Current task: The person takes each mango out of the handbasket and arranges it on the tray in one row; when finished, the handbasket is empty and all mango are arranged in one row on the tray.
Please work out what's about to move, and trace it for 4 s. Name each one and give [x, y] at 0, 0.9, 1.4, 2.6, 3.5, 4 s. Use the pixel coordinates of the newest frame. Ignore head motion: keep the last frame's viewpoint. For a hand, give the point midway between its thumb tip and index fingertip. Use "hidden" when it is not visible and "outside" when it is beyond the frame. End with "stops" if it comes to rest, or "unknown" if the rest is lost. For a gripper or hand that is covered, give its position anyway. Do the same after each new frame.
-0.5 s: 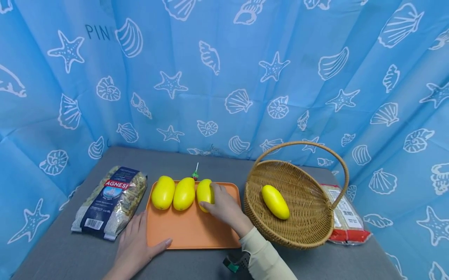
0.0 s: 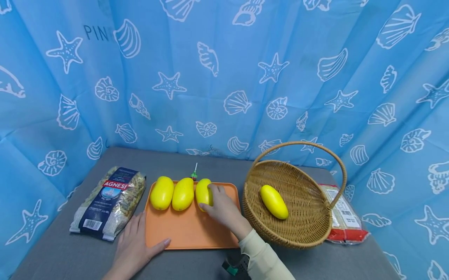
right hand: [208, 195] [209, 197] [210, 197] [236, 200] [270, 190] [265, 198]

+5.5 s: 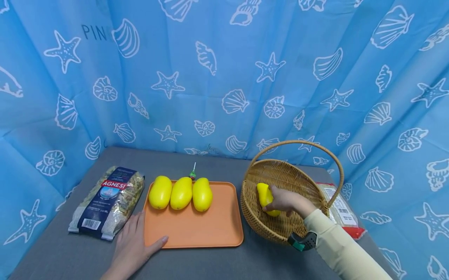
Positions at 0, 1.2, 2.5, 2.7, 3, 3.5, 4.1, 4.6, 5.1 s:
yellow mango: [268, 199] [272, 194] [257, 192] [244, 193] [228, 197] [225, 202] [223, 202] [223, 195] [223, 195]
right hand: [272, 197] [278, 195] [263, 199] [250, 200] [233, 205] [228, 210] [225, 208] [225, 201] [225, 201]

